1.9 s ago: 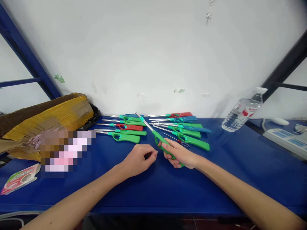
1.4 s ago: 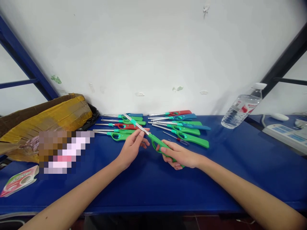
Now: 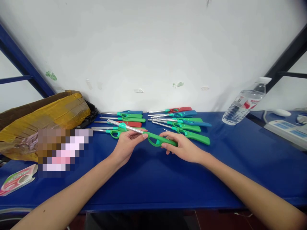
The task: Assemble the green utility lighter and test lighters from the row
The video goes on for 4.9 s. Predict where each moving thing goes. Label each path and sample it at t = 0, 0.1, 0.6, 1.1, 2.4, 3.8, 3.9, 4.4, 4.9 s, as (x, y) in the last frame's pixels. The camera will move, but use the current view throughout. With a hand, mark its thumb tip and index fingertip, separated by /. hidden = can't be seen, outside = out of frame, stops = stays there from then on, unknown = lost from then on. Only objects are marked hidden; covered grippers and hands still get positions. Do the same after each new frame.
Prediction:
green utility lighter: (151, 137) (150, 137) (151, 140) (149, 138) (161, 140) (159, 150) (159, 150) (159, 145) (159, 151)
left hand: (149, 136)/(147, 132) (149, 135)/(146, 132) (153, 145)/(151, 139) (149, 140)/(148, 135) (151, 146)/(156, 145) (150, 146)/(156, 147) (151, 147)/(157, 148) (153, 146)/(158, 139) (154, 151)/(155, 149)
right hand: (161, 145)/(158, 141) (161, 145)/(159, 140) (163, 152)/(158, 143) (162, 149)/(158, 149) (160, 142)/(163, 150) (158, 152)/(165, 160) (158, 152)/(166, 160) (159, 147)/(166, 157) (161, 152)/(169, 161)

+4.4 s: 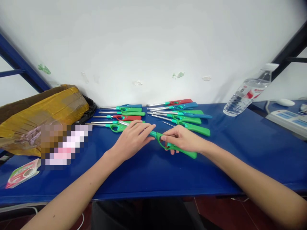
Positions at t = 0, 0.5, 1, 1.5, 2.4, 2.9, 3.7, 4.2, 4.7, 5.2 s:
green utility lighter: (159, 137) (159, 143) (160, 146) (155, 138) (154, 133) (153, 131) (154, 131) (159, 131) (159, 131) (150, 135)
left hand: (153, 138)/(158, 131) (154, 143)/(155, 142) (156, 147)/(157, 145) (147, 137)/(151, 133) (152, 132)/(156, 131) (155, 132)/(159, 129) (155, 132)/(160, 132) (155, 130)/(163, 134) (156, 133)/(162, 136) (156, 152)/(160, 149)
right hand: (159, 139)/(166, 149) (161, 144)/(169, 153) (160, 146)/(170, 156) (167, 143)/(156, 145) (160, 139)/(155, 140) (157, 137)/(155, 139) (157, 138)/(159, 143) (160, 133)/(161, 141) (159, 135)/(162, 143) (167, 153)/(154, 143)

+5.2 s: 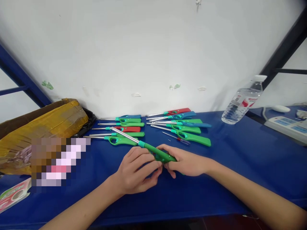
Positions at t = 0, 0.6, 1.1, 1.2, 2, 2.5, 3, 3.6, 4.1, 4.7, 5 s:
green utility lighter: (150, 148) (144, 149) (143, 155) (144, 156) (145, 154) (143, 146) (141, 149) stops
small screwdriver with red and blue handle: (178, 139) (178, 139) (172, 139) (167, 139) (167, 139) (167, 139) (167, 139) (167, 139) (167, 139) (167, 139) (176, 141)
left hand: (156, 168)/(160, 165) (150, 154)/(151, 143) (147, 152)/(151, 151) (146, 154)/(152, 152) (157, 163)/(151, 151) (156, 148)/(156, 141) (155, 153)/(155, 146) stops
right hand: (168, 168)/(153, 157) (171, 139)/(170, 137) (170, 138)/(169, 139) (171, 138)/(170, 141) (172, 140)/(172, 143) (170, 128)/(173, 132) (168, 138)/(165, 137) (169, 141)/(167, 145) (168, 142)/(166, 145) (170, 145)/(163, 146) (176, 136)/(173, 135)

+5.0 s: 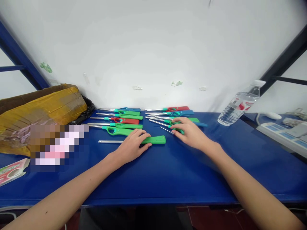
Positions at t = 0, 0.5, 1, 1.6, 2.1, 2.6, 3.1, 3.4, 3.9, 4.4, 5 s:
small screwdriver with red and blue handle: (173, 133) (174, 135) (172, 120) (175, 105) (182, 109) (181, 112) (181, 112) (181, 112) (178, 116) (176, 115) (175, 114)
left hand: (151, 144)/(152, 138) (159, 151)/(165, 138) (159, 151)/(166, 141) (159, 140)/(165, 133) (155, 139)/(157, 132) stops
right hand: (174, 131)/(170, 130) (174, 137)/(175, 137) (172, 121)/(170, 122) (177, 100)/(176, 103) (180, 98)/(176, 106) (178, 99)/(174, 112) (178, 100)/(174, 112) (178, 100)/(174, 112) (174, 104)/(171, 115) (172, 102)/(168, 110) (172, 103)/(168, 110)

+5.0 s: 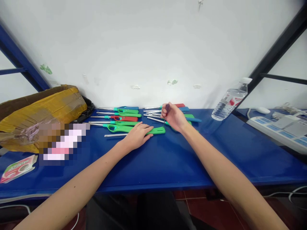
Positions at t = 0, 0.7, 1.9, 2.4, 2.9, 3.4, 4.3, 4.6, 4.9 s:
right hand: (167, 100)/(164, 107) (167, 102)/(164, 107) (165, 105)/(165, 108) (161, 107)/(165, 109) (168, 103)/(161, 108) (166, 104)/(165, 109) (169, 101)/(165, 108) (165, 106)/(161, 109) (164, 107)/(166, 108)

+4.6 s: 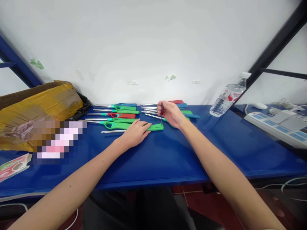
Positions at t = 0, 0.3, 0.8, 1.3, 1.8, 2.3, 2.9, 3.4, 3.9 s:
right hand: (162, 101)/(159, 105) (162, 102)/(163, 103) (164, 98)/(161, 104) (167, 98)/(168, 103) (167, 98)/(163, 105) (162, 102)/(161, 104) (169, 97)/(165, 104) (167, 97)/(164, 101) (166, 97)/(164, 104)

